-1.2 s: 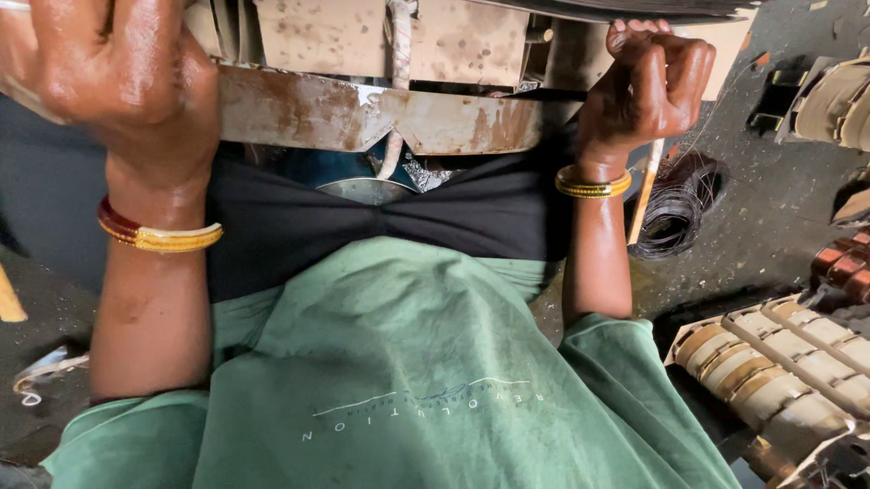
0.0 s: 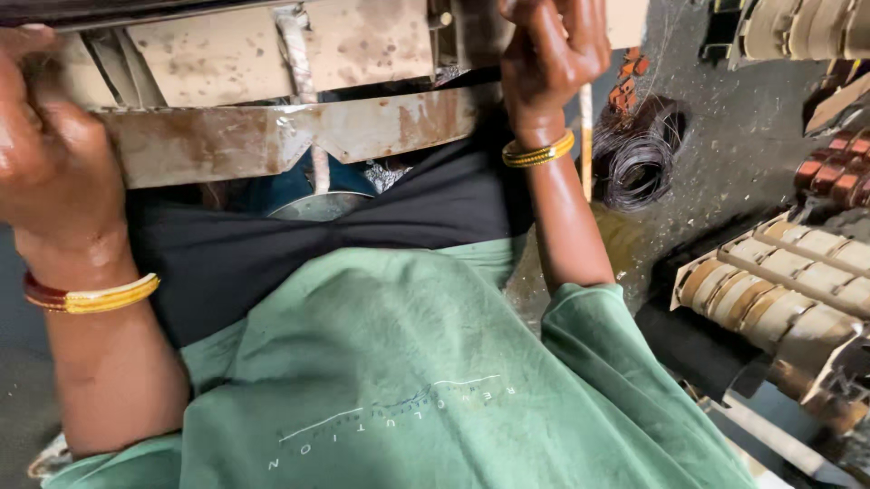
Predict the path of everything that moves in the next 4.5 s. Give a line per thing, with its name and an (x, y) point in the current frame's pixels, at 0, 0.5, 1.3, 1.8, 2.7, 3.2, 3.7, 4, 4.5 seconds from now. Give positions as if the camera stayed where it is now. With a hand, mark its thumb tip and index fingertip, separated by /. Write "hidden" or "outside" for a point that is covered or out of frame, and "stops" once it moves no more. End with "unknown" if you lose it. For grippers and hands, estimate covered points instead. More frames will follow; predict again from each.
notched rusty metal strip: (313, 132) (313, 132) (313, 132) (313, 132) (313, 132) (313, 132) (313, 132) (298, 108) (326, 91)
stack of dark metal sheets: (122, 8) outside (141, 68) hidden hidden hidden hidden (495, 47) (495, 47)
left hand: (29, 102)/(52, 56) outside/(1, 26) (17, 85)/(26, 32) (56, 118)/(58, 121) (58, 164)/(69, 140) unknown

